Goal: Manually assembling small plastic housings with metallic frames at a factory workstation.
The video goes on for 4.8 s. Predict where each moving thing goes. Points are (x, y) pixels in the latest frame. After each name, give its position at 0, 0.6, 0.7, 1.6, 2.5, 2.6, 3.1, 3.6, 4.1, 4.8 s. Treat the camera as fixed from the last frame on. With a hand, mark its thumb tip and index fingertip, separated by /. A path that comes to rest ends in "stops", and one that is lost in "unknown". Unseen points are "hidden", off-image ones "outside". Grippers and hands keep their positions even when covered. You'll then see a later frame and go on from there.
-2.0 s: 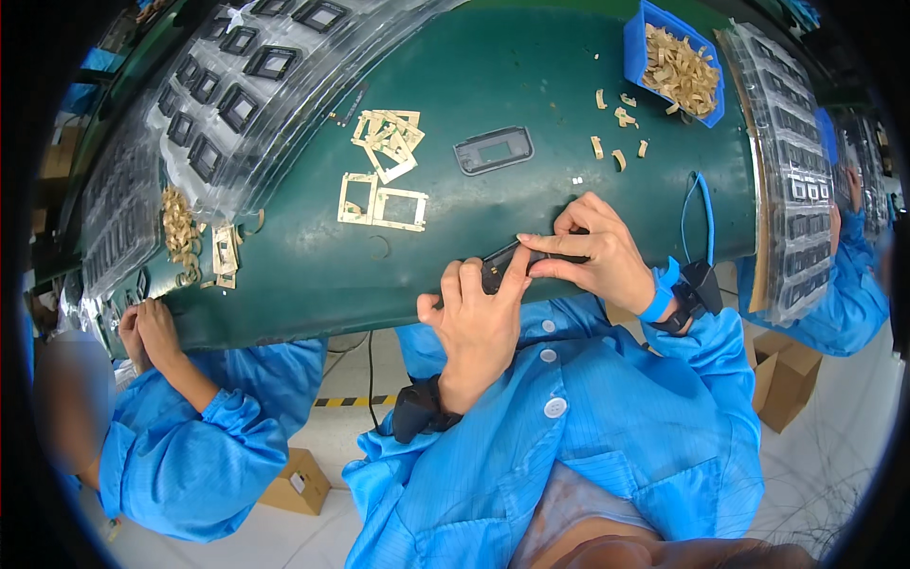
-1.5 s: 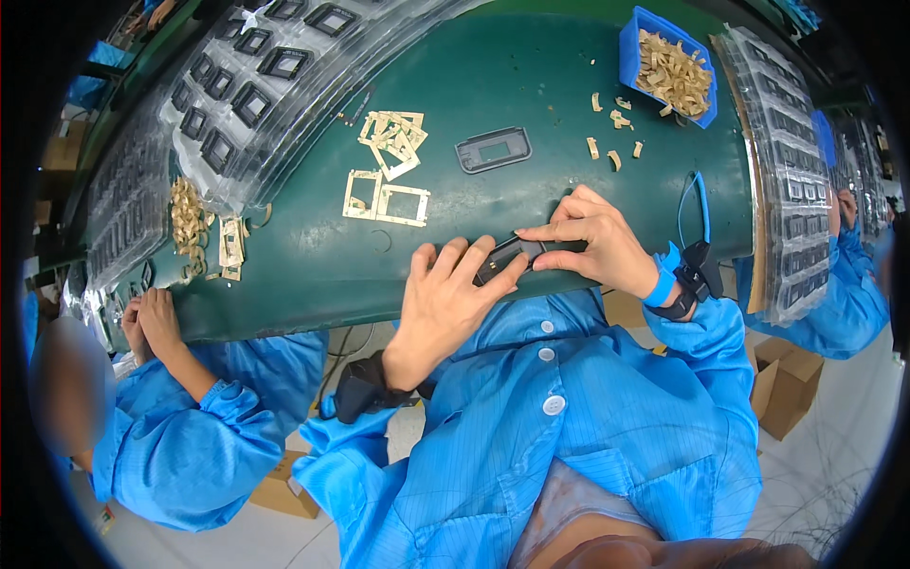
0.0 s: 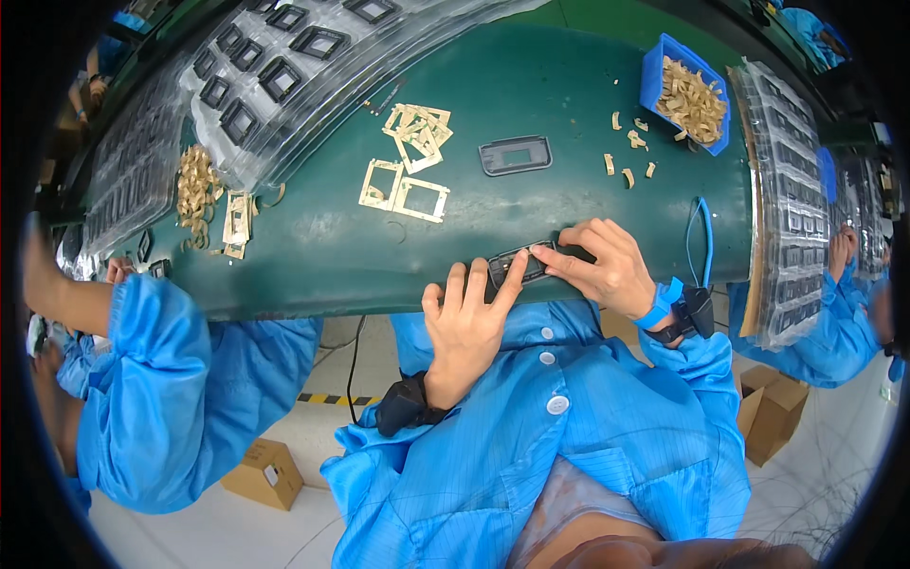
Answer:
tan adhesive backing strip: (528, 252) (526, 250) (526, 250) (513, 259) (504, 250) (505, 246) (698, 121) (705, 86) hidden hidden
left hand: (506, 287)/(519, 254) (511, 287)/(503, 256) (514, 287)/(507, 258) (524, 287)/(519, 262) (522, 289)/(516, 267) (522, 290)/(516, 268) (512, 296)/(501, 271) (523, 287)/(519, 231) (521, 286)/(517, 243) (517, 275)/(524, 235)
right hand: (552, 273)/(535, 250) (565, 266)/(548, 246) (564, 251)/(552, 238) (529, 255)/(513, 250) (519, 259)/(518, 249) (523, 256)/(525, 247) (700, 128)/(703, 125) (708, 89)/(717, 91) (606, 205)/(610, 179) (545, 272)/(541, 239)

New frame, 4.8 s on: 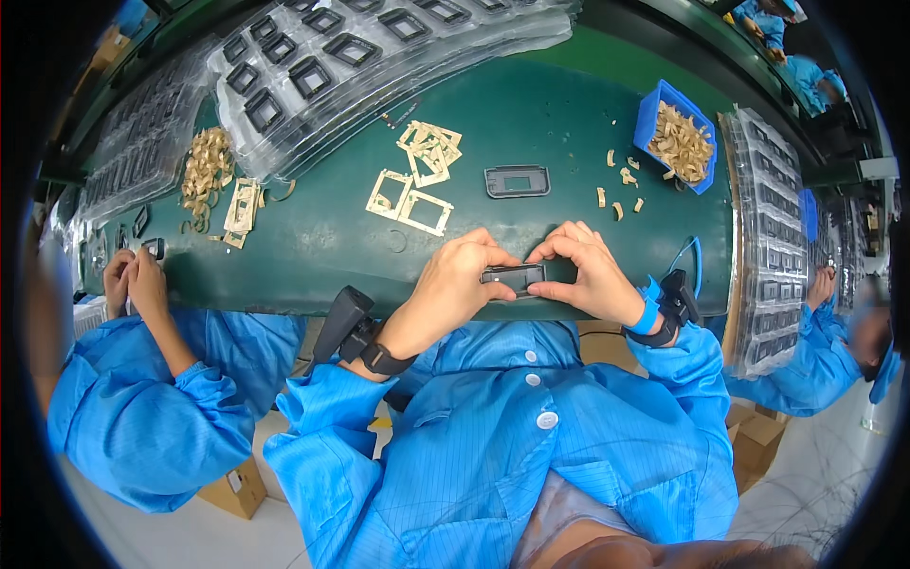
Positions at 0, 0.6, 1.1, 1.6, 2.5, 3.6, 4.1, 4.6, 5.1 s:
left hand: (507, 295)/(518, 257) (501, 291)/(519, 258) (501, 284)/(519, 260) (493, 267)/(505, 260) (491, 266)/(495, 264) (495, 270)/(506, 263) (491, 270)/(500, 263) stops
right hand: (534, 295)/(533, 263) (535, 290)/(531, 257) (521, 292)/(521, 263) (512, 293)/(507, 286) stops

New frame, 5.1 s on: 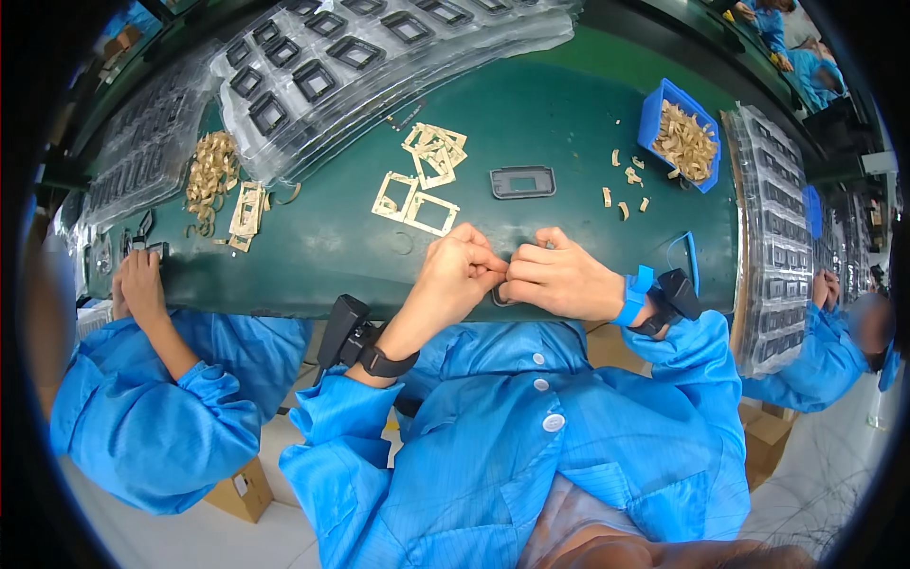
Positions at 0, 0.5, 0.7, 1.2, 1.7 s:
tan adhesive backing strip: hidden hidden (555, 286) (707, 131) hidden
left hand: (495, 275)/(501, 265) (497, 278)/(504, 269) (501, 279)/(509, 268) (487, 285)/(490, 265) (512, 313)/(513, 289)
right hand: (520, 296)/(512, 294) (528, 294)/(518, 292) (584, 275)/(576, 272) (716, 142)/(720, 132) (537, 313)/(535, 287)

